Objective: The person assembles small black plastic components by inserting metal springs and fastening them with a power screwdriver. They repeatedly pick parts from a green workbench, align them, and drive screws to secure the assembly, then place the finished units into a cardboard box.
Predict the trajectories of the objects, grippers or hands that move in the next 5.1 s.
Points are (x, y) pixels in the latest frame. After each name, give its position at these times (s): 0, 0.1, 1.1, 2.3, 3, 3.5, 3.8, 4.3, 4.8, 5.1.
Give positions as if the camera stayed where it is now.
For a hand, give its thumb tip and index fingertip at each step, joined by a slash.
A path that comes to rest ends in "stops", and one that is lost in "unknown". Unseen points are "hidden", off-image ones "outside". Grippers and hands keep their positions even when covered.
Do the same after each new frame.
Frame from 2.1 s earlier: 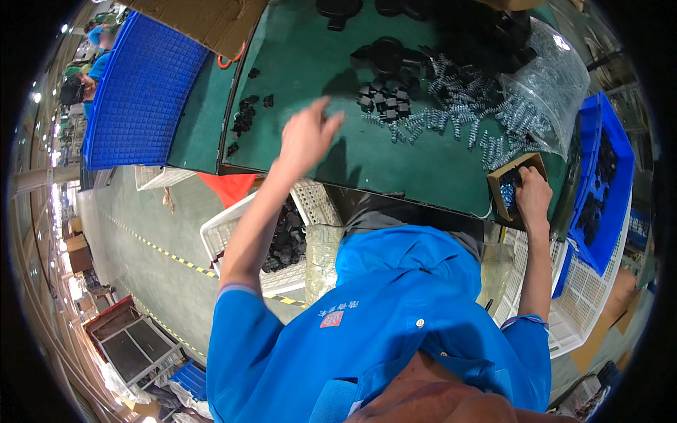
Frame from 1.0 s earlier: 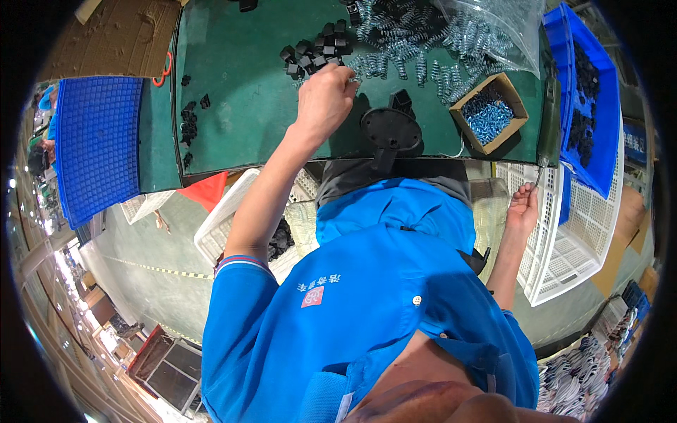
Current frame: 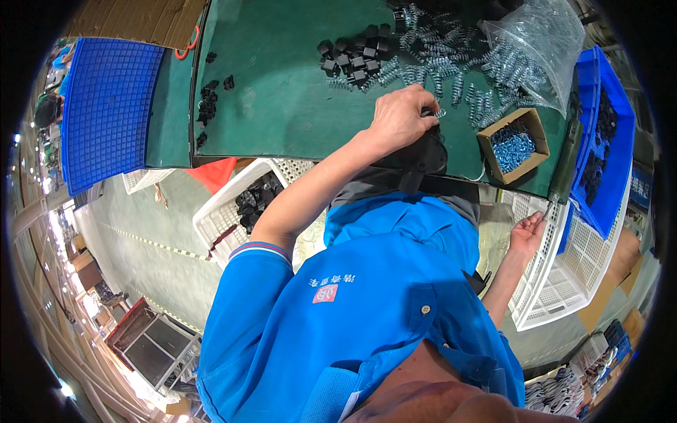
black round plastic housing: (421, 154) (421, 154) (421, 154) (430, 154) (424, 150) (414, 167) (415, 173) (399, 138) (389, 145) (387, 137)
small black plastic cap: hidden hidden (374, 94) (461, 117) (443, 127) (443, 135) (433, 142) (417, 128) (423, 134) (425, 131)
left hand: (432, 120)/(432, 109) (427, 123)/(428, 109) (371, 105)/(375, 71) (426, 145)/(418, 116) (425, 145)/(416, 115) (402, 130)/(423, 130) (412, 144)/(419, 126) (412, 137)/(417, 106) (416, 148)/(424, 124) (412, 140)/(421, 119)
right hand: (545, 221)/(539, 214) (545, 221)/(539, 214) (562, 217)/(568, 213) (446, 114)/(451, 109) (431, 124)/(444, 118) (430, 135)/(439, 128) (430, 148)/(438, 140) (427, 139)/(428, 126) (431, 142)/(428, 129) (431, 146)/(434, 121)

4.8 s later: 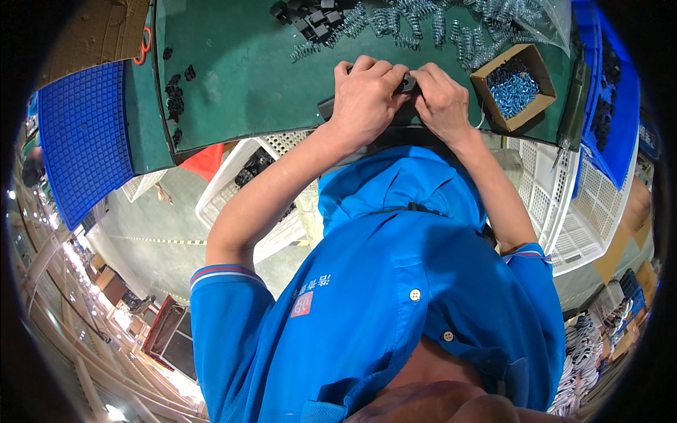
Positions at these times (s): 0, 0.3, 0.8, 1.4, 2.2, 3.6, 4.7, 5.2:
black round plastic housing: (370, 99) (366, 92) (366, 88) (374, 83) (371, 85) hidden hidden hidden
dark green power screwdriver: (574, 106) (574, 106) (574, 101) (597, 87) (512, 37) (577, 104) stops
small black plastic cap: (406, 82) (409, 79) (409, 77) (418, 74) (419, 79) hidden hidden hidden
small blue screw: hidden hidden hidden (480, 104) (406, 76) hidden hidden hidden
left hand: (401, 98)/(405, 71) (396, 90)/(402, 66) (401, 88)/(404, 68) (406, 87)/(408, 66) (411, 87)/(412, 69) (245, 48)/(225, 33) (379, 81)/(369, 43) (305, 57)/(300, 50)
right hand: (418, 89)/(412, 76) (418, 94)/(417, 66) (560, 87)/(586, 95) (593, 75)/(591, 42) (453, 37)/outside (516, 82)/(521, 72) (581, 158)/(583, 153) (555, 168)/(563, 161)

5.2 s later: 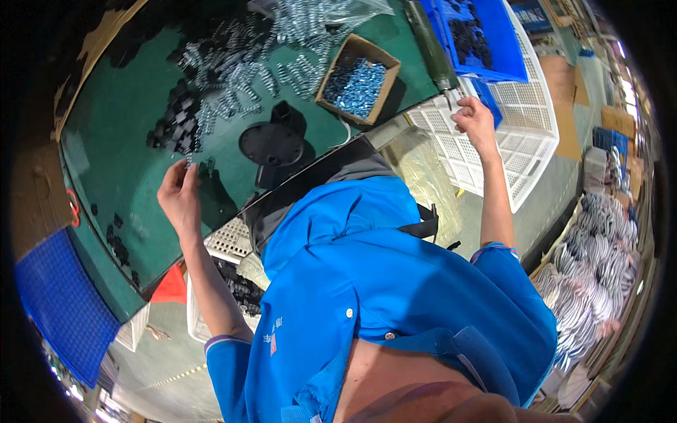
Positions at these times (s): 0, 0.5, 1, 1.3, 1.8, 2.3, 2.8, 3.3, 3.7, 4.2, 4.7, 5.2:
metal coil spring: (190, 158) (200, 154) (219, 147) (223, 148) (227, 154) (229, 152) (239, 158) (278, 148) (283, 108) (307, 96) (283, 109) (283, 111)
small black plastic cap: hidden hidden hidden hidden hidden hidden hidden hidden hidden hidden (195, 100) (243, 118)
left hand: (193, 165)/(188, 161) (201, 162)/(197, 156) (221, 152)/(217, 151) (226, 156)/(220, 152) (224, 154)/(222, 144) (221, 152)/(223, 145) (229, 155)/(228, 142) (273, 153)/(269, 143) (269, 105)/(269, 115) (238, 79)/(244, 109) (202, 106)/(194, 96) (250, 131)/(244, 106)
right hand: (454, 116)/(457, 104) (449, 117)/(453, 107) (455, 113)/(455, 104) (454, 112)/(455, 104) (454, 111)/(456, 105) (456, 110)/(458, 103) (452, 111)/(451, 103) (304, 138)/(297, 137) (285, 117)/(285, 105) (311, 98)/(307, 91) (291, 111)/(287, 91) (269, 128)/(263, 96)

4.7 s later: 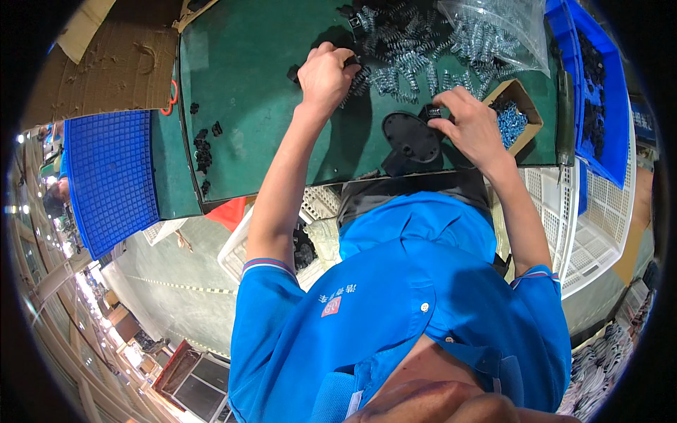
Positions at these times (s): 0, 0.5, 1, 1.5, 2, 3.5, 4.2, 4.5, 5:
black round plastic housing: (411, 137) (411, 137) (411, 137) (426, 140) (420, 141) (398, 147) (395, 148) (396, 144) (400, 150)
dark green power screwdriver: (566, 119) (566, 119) (566, 119) (566, 119) (566, 119) (566, 119) (586, 123) (594, 138) (551, 133)
small black plastic cap: (350, 61) (409, 103) (467, 114) (450, 116) (437, 112) (434, 136) (433, 135) (431, 137) (436, 140)
small blue screw: hidden hidden hidden hidden hidden hidden hidden (510, 149) (456, 148)
left hand: (354, 70)/(350, 57) (411, 119)/(413, 94) (429, 128)/(417, 97) (431, 135)/(417, 111) (401, 111)/(411, 111) (424, 145)/(422, 125) (425, 147)/(418, 130) (425, 149)/(417, 133) (430, 154)/(424, 137)
right hand: (440, 117)/(444, 98) (432, 125)/(439, 95) (459, 124)/(462, 110) (449, 123)/(452, 107) (438, 120)/(443, 105) (457, 149)/(455, 129) (578, 116)/(579, 114) (618, 141)/(602, 96) (551, 133)/(557, 71)

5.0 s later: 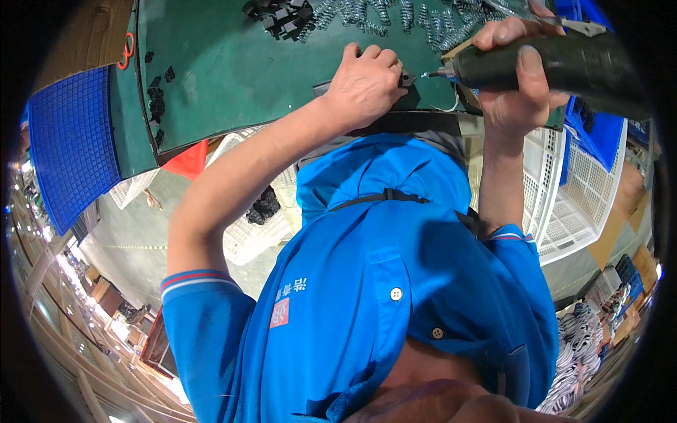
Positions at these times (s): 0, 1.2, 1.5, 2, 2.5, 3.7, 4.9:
black round plastic housing: (365, 87) (364, 85) (367, 106) (372, 102) (369, 61) (366, 69) (344, 101)
dark green power screwdriver: (550, 68) (552, 88) (544, 83) (543, 77) (476, 44) (540, 92) (550, 82)
small black plastic cap: (407, 78) (408, 82) (411, 102) (419, 101) (381, 35) (376, 43) (379, 69)
small blue screw: (424, 75) (442, 83) (441, 83) (432, 82) (463, 147) hidden hidden
left hand: (400, 93)/(393, 74) (398, 94)/(402, 67) (399, 117)/(405, 87) (405, 113)/(407, 86) (389, 51)/(374, 41) (388, 57)/(371, 51) (349, 60)/(367, 64)
right hand: (549, 68)/(558, 11) (529, 84)/(540, 34) (524, 81)/(531, 32) (531, 82)/(531, 25) (453, 52)/(449, 38) (529, 75)/(520, 66) (372, 85)/(375, 61)

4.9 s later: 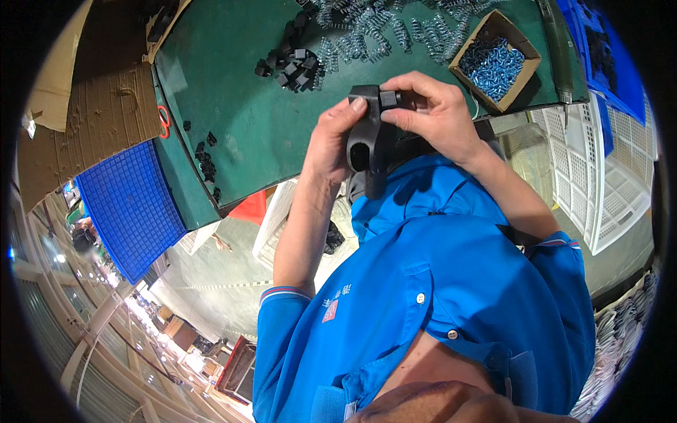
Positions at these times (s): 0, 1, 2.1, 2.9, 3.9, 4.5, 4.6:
black round plastic housing: (367, 137) (378, 157) (379, 120) (374, 116) (382, 110) stops
dark green power screwdriver: (557, 51) (557, 51) (557, 51) (562, 47) (464, 24) (464, 59) (464, 43)
small black plastic cap: (389, 99) (388, 122) (407, 93) (412, 93) (420, 87) stops
left hand: (359, 100)/(378, 96) (366, 139)/(377, 110) (407, 109)/(398, 85) (408, 107)/(399, 83) (414, 98)/(402, 87) stops
right hand: (388, 116)/(384, 93) (392, 134)/(394, 117) (422, 96)/(409, 86) (543, 38)/(564, 32) (418, 40)/outside (403, 92)/(375, 41) (407, 87)/(372, 24)

